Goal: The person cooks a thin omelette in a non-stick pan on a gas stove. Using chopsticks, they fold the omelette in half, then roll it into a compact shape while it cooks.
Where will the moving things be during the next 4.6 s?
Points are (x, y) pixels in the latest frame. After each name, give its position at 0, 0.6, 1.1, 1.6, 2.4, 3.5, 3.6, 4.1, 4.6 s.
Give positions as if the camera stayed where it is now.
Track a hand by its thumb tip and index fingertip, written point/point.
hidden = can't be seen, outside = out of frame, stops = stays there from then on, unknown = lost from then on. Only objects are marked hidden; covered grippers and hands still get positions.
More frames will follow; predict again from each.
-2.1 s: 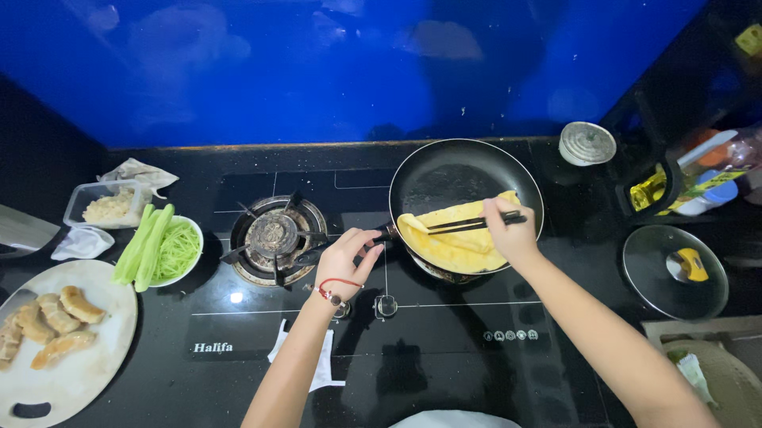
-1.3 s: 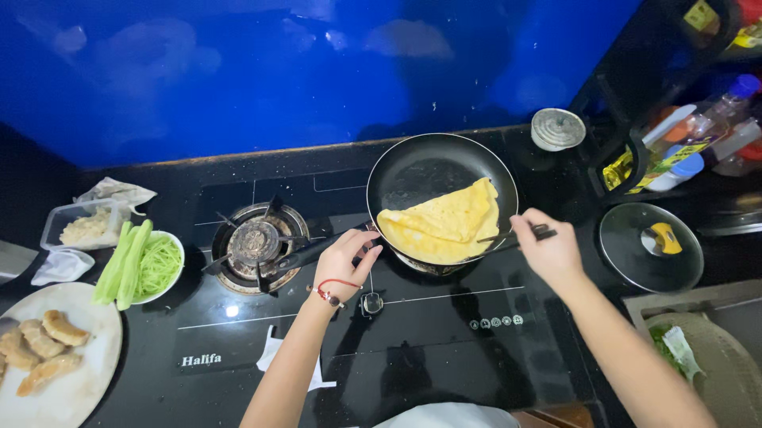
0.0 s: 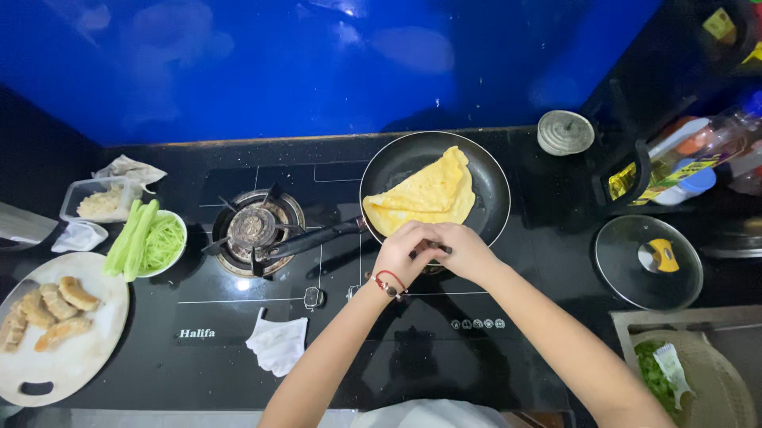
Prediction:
black chopstick: (441, 246) (479, 230) (481, 225) (473, 223) (471, 223) (458, 234) (443, 239) (454, 217) (448, 210)
black chopstick: (419, 250) (382, 203) (404, 204) (410, 209) (367, 197) (428, 229) (440, 242) (449, 222) (446, 211)
left hand: (441, 256)/(438, 244) (379, 201)/(379, 197) (410, 199)/(406, 198) (410, 199)/(409, 211) (368, 186)/(373, 194) (435, 239)/(427, 239) (451, 256)/(443, 250) (323, 267)/(303, 233) (323, 256)/(305, 242)
right hand: (429, 257)/(424, 243) (487, 223)/(480, 227) (496, 216)/(483, 225) (491, 215)/(476, 222) (482, 216)/(469, 223) (458, 237)/(459, 215) (448, 256)/(438, 218) (436, 216)/(435, 212) (429, 209)/(436, 207)

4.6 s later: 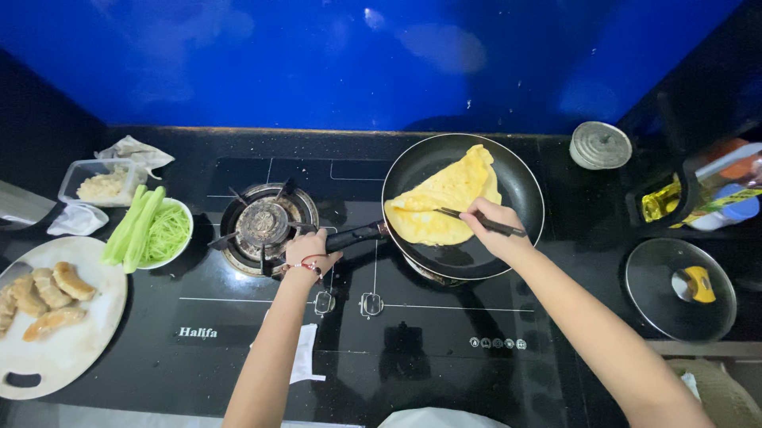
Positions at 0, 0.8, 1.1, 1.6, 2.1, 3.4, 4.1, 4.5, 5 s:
black chopstick: (482, 221) (502, 215) (502, 218) (497, 217) (499, 213) (548, 195) (557, 176) (565, 170) (551, 174)
black chopstick: (480, 222) (502, 209) (503, 209) (497, 213) (500, 202) (549, 193) (559, 172) (566, 166) (552, 173)
right hand: (462, 218)/(469, 217) (493, 200)/(494, 205) (494, 214)/(494, 212) (493, 214)/(498, 213) (492, 206)/(492, 203) (559, 179)/(549, 188) (582, 155)/(568, 167) (585, 148)/(571, 163) (576, 157)/(564, 168)

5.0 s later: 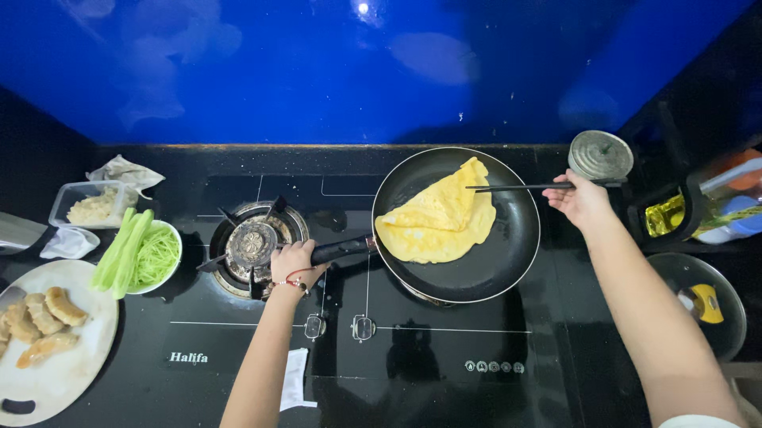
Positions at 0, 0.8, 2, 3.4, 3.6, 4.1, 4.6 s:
thin yellow omelette: (439, 218) (437, 218) (453, 237) (449, 230) (453, 231) (469, 225) (469, 225)
black chopstick: (544, 187) (518, 185) (553, 218) (454, 232) (464, 232) (475, 253) (479, 249)
black chopstick: (545, 185) (516, 183) (553, 215) (454, 226) (464, 226) (468, 252) (418, 232)
left hand: (328, 267)/(314, 248) (328, 265)/(314, 247) (330, 268)/(313, 255) (335, 271)/(319, 254) (338, 275)/(320, 250) (465, 268)/(476, 243) (430, 230)/(436, 220)
right hand: (569, 169)/(557, 180) (538, 166)/(529, 179) (593, 204)/(576, 215) (449, 222)/(457, 230) (461, 221)/(468, 230) (448, 262)/(445, 245) (476, 248)/(471, 240)

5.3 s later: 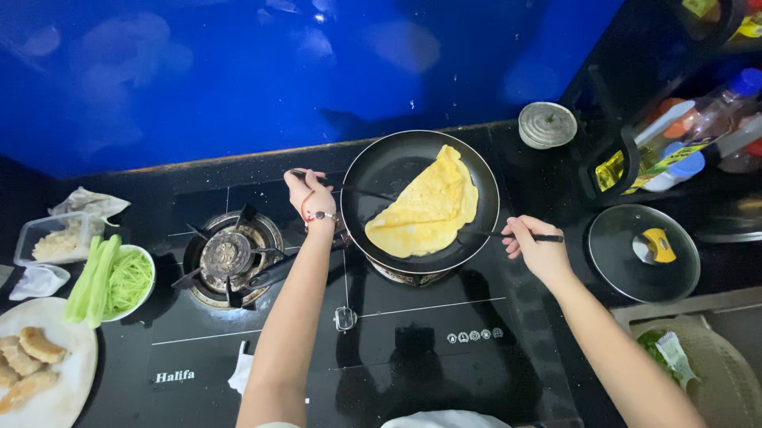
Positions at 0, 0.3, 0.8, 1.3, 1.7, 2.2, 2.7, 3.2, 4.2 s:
thin yellow omelette: (427, 208) (429, 208) (433, 214) (433, 212) (436, 212) (431, 204) (432, 202) (421, 202) (408, 200)
black chopstick: (510, 235) (501, 232) (475, 240) (469, 241) (464, 232) (447, 212) (559, 217) (498, 217) (503, 200)
black chopstick: (342, 187) (343, 184) (344, 192) (343, 194) (346, 198) (395, 228) (396, 212) (357, 214) (424, 255)
left hand: (309, 170)/(308, 171) (312, 167)/(311, 169) (334, 177)/(341, 190) (333, 182)/(342, 193) (334, 184)/(343, 194) (396, 222)/(394, 221) (399, 215)/(398, 210) (368, 198)/(367, 192) (431, 258)/(430, 253)
right hand: (511, 220)/(504, 230) (502, 219)/(496, 230) (480, 229)/(472, 239) (471, 234)/(465, 240) (467, 226)/(461, 233) (447, 204)/(442, 211) (539, 195)/(527, 209) (496, 207)/(492, 216) (515, 180)/(500, 195)

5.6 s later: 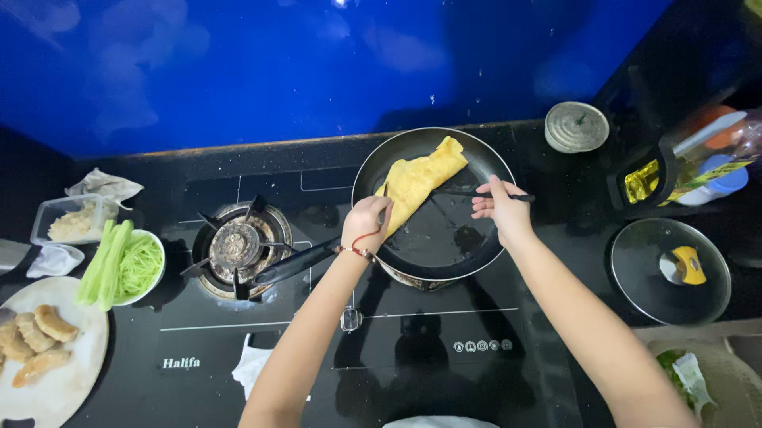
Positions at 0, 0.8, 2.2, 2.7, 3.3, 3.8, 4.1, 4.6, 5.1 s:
thin yellow omelette: (417, 182) (443, 214) (420, 222) (431, 220) (436, 220) (421, 224) (408, 227) (413, 225) (406, 220)
black chopstick: (482, 195) (530, 226) (505, 217) (510, 217) (474, 224) (441, 225) (427, 231) (445, 230) (469, 231)
black chopstick: (383, 207) (390, 217) (350, 229) (391, 221) (381, 217) (356, 223) (323, 226) (374, 222) (363, 216)
left hand: (389, 208)/(390, 206) (395, 216)/(393, 215) (354, 224)/(354, 224) (394, 212)/(394, 213) (385, 210)/(389, 210) (354, 214)/(357, 216) (319, 222)/(322, 220) (371, 219)/(374, 217) (365, 212)/(365, 209)
right hand: (493, 178)/(480, 192) (558, 213)/(540, 223) (515, 197)/(497, 209) (528, 199)/(509, 210) (479, 208)/(468, 219) (438, 215)/(437, 226) (419, 229)/(423, 232) (439, 228)/(443, 230) (469, 224)/(466, 228)

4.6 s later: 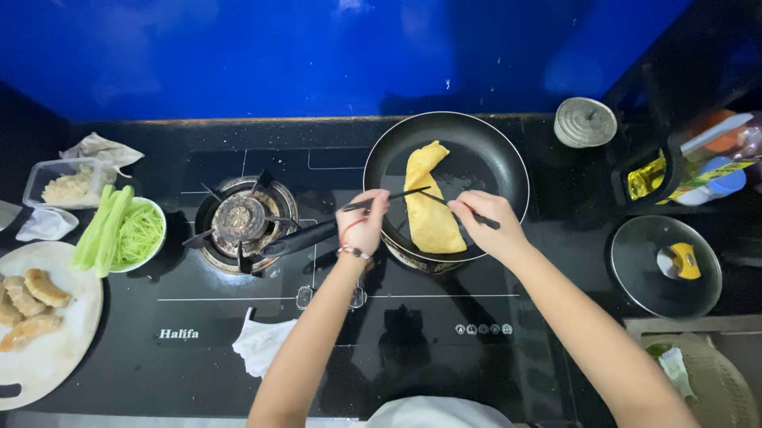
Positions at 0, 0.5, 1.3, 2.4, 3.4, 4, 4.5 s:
thin yellow omelette: (429, 201) (422, 196) (420, 197) (410, 200) (413, 200) (410, 205) (417, 210)
black chopstick: (460, 208) (480, 212) (502, 206) (479, 202) (494, 201) (511, 219) (497, 243)
black chopstick: (386, 199) (376, 192) (391, 219) (381, 214) (379, 206) (392, 245) (402, 262)
left hand: (384, 195)/(386, 194) (378, 188)/(378, 186) (390, 214)/(392, 215) (387, 208)/(386, 207) (376, 202)/(378, 203) (392, 240)/(397, 241) (410, 260)/(410, 257)
right hand: (454, 206)/(457, 208) (481, 205)/(478, 209) (511, 189)/(497, 203) (493, 186)/(480, 199) (509, 187)/(494, 199) (514, 201)/(502, 218) (508, 226)/(494, 240)

